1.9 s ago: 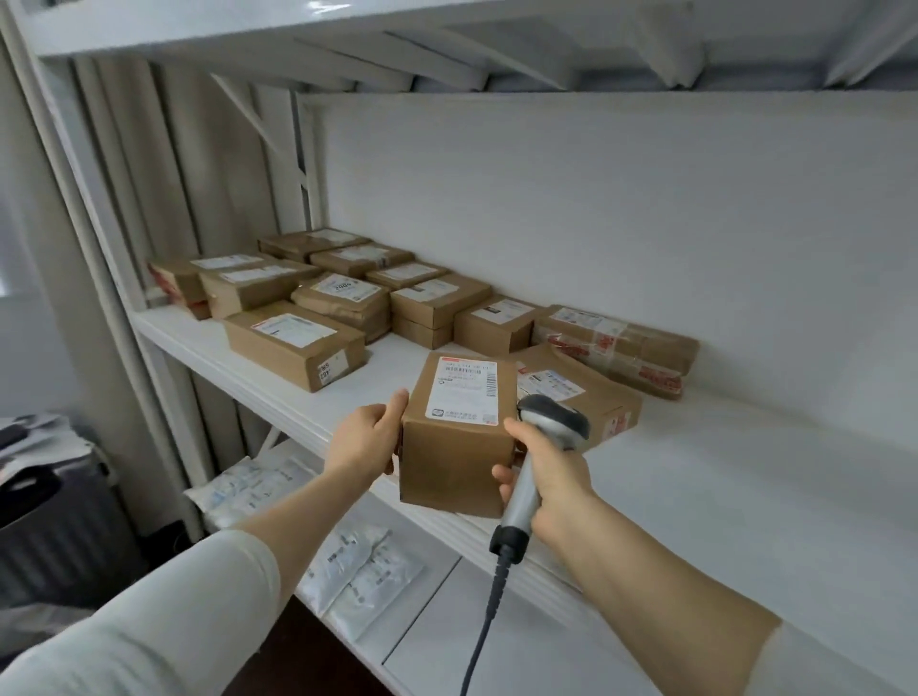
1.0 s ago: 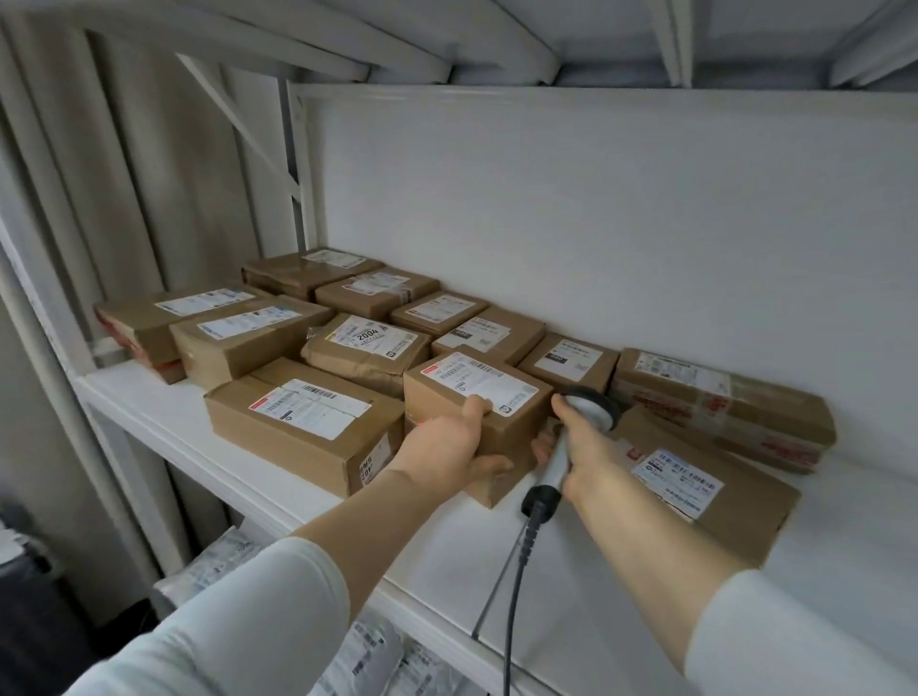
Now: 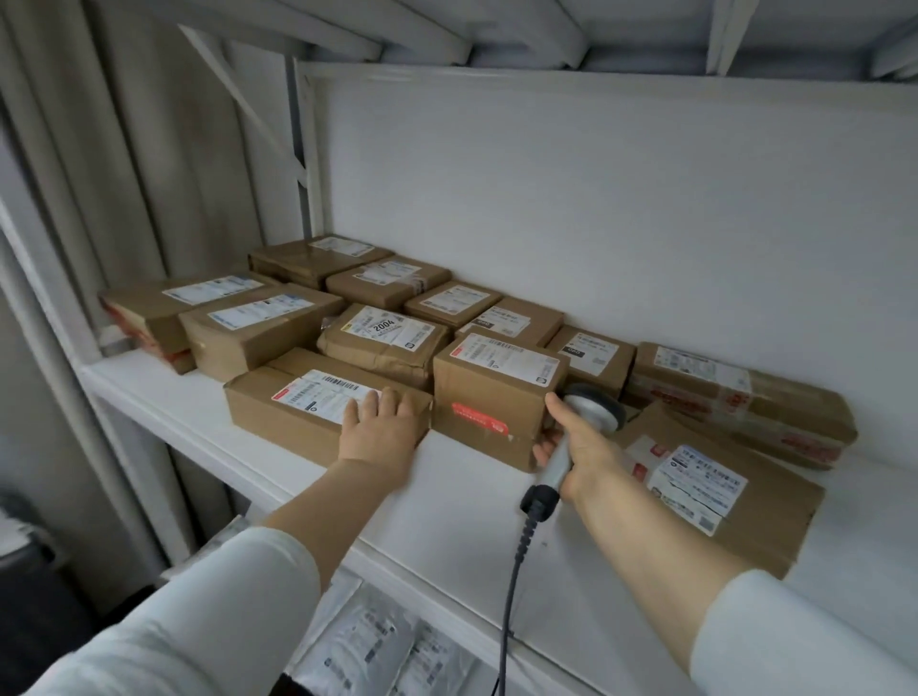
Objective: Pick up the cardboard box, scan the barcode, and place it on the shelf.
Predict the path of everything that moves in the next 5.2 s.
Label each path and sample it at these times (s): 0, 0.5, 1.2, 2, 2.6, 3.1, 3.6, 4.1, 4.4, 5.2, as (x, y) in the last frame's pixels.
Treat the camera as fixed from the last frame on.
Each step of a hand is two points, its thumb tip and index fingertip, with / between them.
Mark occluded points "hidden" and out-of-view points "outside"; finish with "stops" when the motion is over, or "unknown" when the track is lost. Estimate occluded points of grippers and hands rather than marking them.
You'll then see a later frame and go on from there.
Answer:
gray corded barcode scanner: (568, 442) (542, 442) (910, 665) outside hidden hidden hidden hidden hidden hidden
tall cardboard box with red tape and white label: (498, 393) (474, 387) (474, 387) (474, 387) hidden hidden hidden hidden hidden hidden
flat cardboard box with label and red-white tape: (713, 492) (713, 492) (718, 493) (726, 457) outside hidden hidden hidden hidden hidden
left hand: (401, 437)/(407, 386) (408, 450)/(407, 391) (738, 579)/(733, 503) (709, 483)/(721, 458) outside unknown
right hand: (535, 396)/(547, 410) (516, 399)/(517, 412) (855, 581)/(837, 606) (882, 563)/(868, 593) unknown

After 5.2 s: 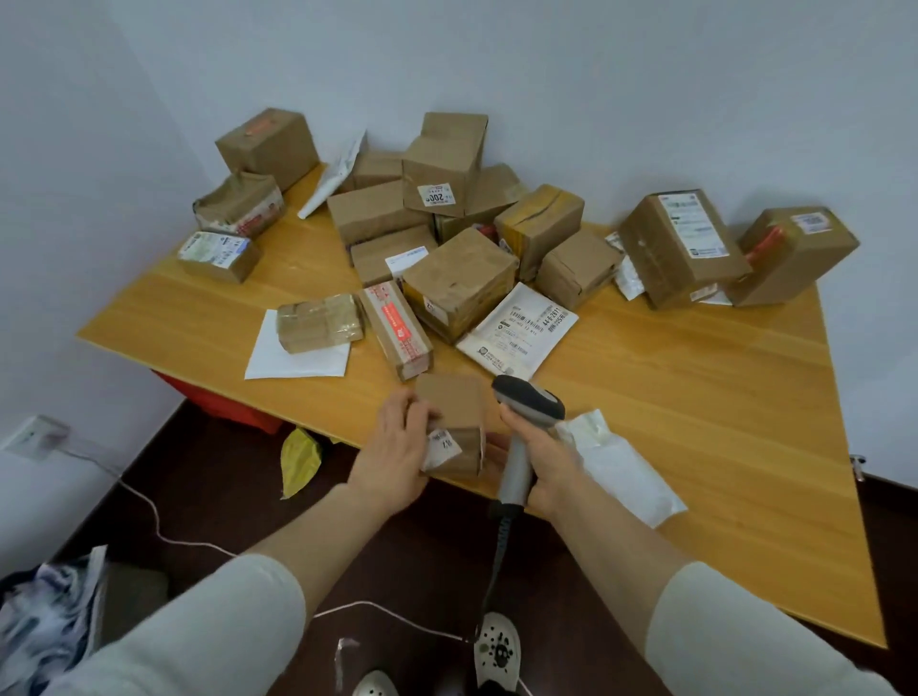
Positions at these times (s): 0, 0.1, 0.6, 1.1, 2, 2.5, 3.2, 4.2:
gray corded barcode scanner: (521, 436) (516, 447) (508, 446) (492, 439) (432, 456) (417, 466) (393, 487) (279, 517)
small narrow cardboard box with white labels: (450, 423) (451, 432) (434, 439) (433, 430) (343, 405) (322, 410) (299, 417) (229, 479)
left hand: (429, 472)/(436, 405) (429, 493)/(432, 427) (466, 465)/(386, 417) (435, 459)/(427, 435) (353, 443)/(304, 417) (330, 449)/(273, 424) (306, 461)/(245, 433) (173, 577)/(195, 527)
right hand: (490, 409)/(496, 420) (481, 416)/(487, 427) (478, 430)/(477, 426) (451, 426)/(466, 421) (386, 477)/(413, 478) (372, 488)/(397, 493) (346, 508)/(372, 520) (211, 539)/(244, 505)

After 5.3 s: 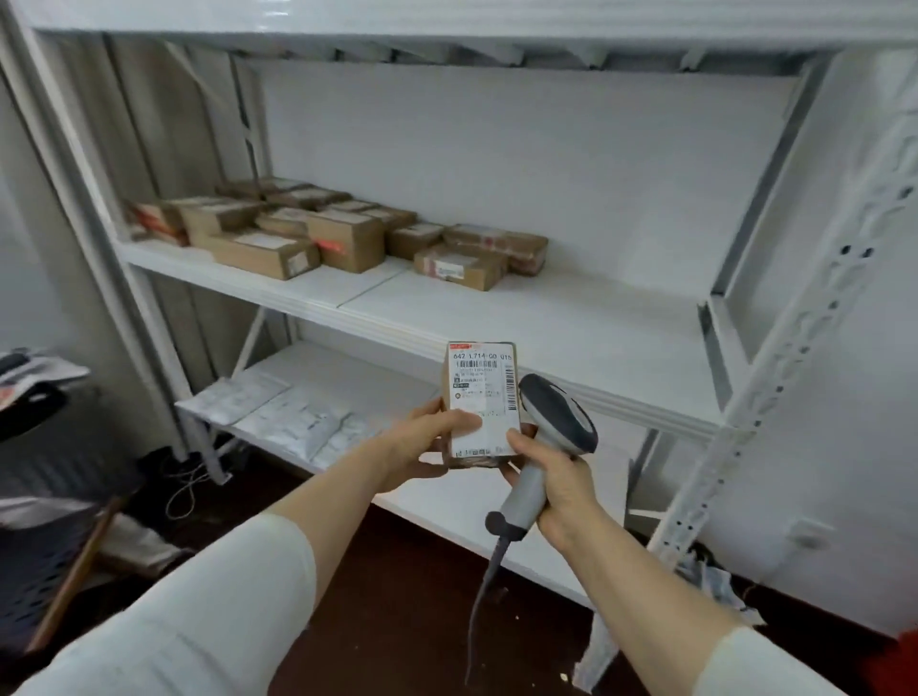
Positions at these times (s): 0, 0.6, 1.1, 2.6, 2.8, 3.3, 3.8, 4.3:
gray corded barcode scanner: (542, 448) (432, 303) (405, 266) (409, 275) (415, 276) (462, 298) (751, 570) hidden
small narrow cardboard box with white labels: (480, 403) (390, 275) (376, 243) (377, 236) (384, 235) (381, 231) hidden hidden
left hand: (480, 427)/(477, 412) (385, 276)/(385, 277) (373, 244)/(372, 249) (385, 253)/(388, 238) (389, 252)/(391, 239) (450, 275)/(455, 249) (710, 503)/(758, 466) outside
right hand: (503, 445)/(512, 435) (408, 291)/(411, 293) (382, 254)/(386, 258) (395, 262)/(395, 268) (400, 263)/(400, 270) (453, 275)/(452, 289) (743, 508)/(727, 530) outside

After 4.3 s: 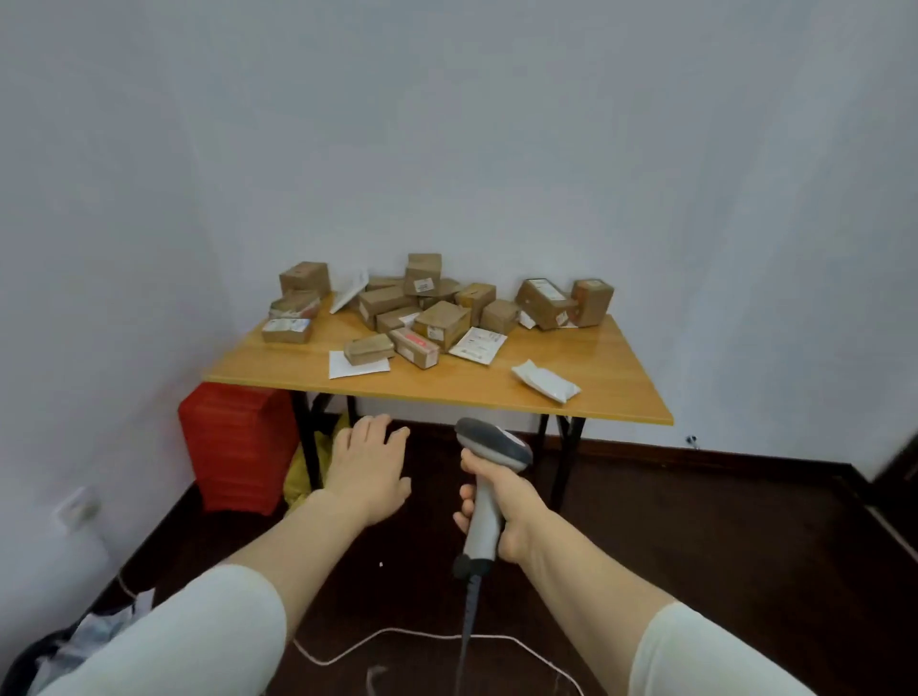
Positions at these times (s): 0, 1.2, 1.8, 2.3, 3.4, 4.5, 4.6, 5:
gray corded barcode scanner: (488, 485) (500, 321) (502, 323) (518, 327) (515, 329) (486, 275) (483, 270) (479, 264)
cardboard box with yellowish tape and white label: (443, 323) (443, 323) (458, 312) (484, 329) (475, 334) (432, 273) (429, 274) (421, 277)
left hand: (413, 471)/(406, 417) (455, 325)/(430, 312) (458, 325)/(438, 286) (480, 334)/(476, 321) (470, 324)/(461, 333) (444, 272)/(418, 263) (441, 273)/(415, 265) (432, 275)/(398, 263)
right hand: (456, 455)/(454, 472) (485, 312)/(485, 321) (488, 314)/(488, 325) (504, 313)/(503, 329) (501, 315)/(503, 332) (470, 275)/(477, 280) (466, 274)/(473, 275) (464, 271)/(472, 269)

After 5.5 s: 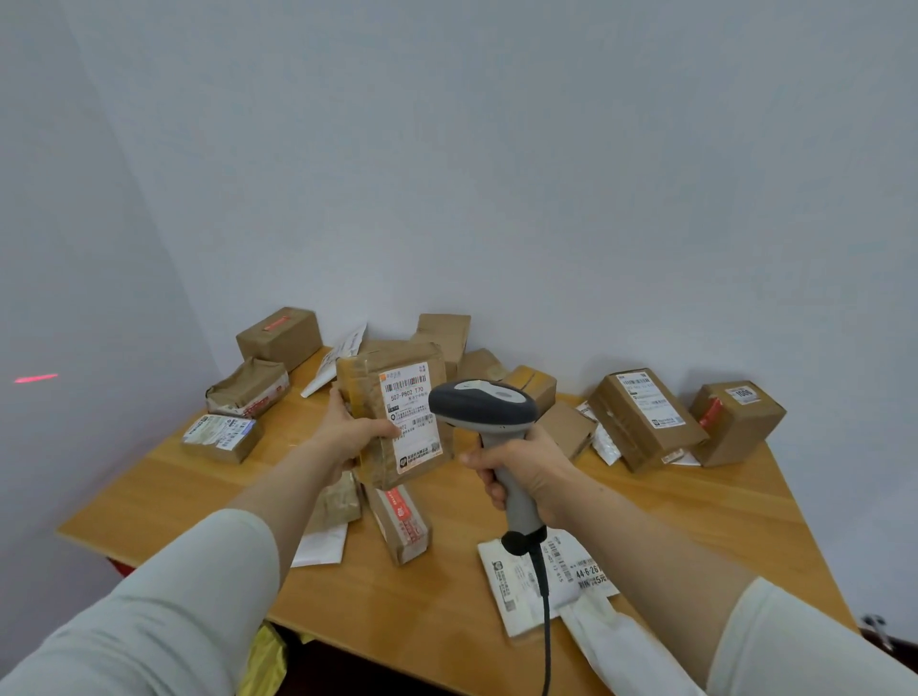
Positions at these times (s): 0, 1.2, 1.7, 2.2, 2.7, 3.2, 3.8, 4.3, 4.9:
gray corded barcode scanner: (496, 446) (440, 441) (443, 502) outside hidden hidden hidden hidden hidden
cardboard box with yellowish tape and white label: (397, 410) (356, 413) (338, 474) outside hidden hidden hidden hidden hidden
left hand: (402, 436)/(355, 392) (360, 436)/(319, 400) (320, 502)/(318, 471) outside/(11, 673) unknown
right hand: (457, 463)/(478, 466) (401, 458)/(416, 459) (396, 514)/(409, 494) outside unknown

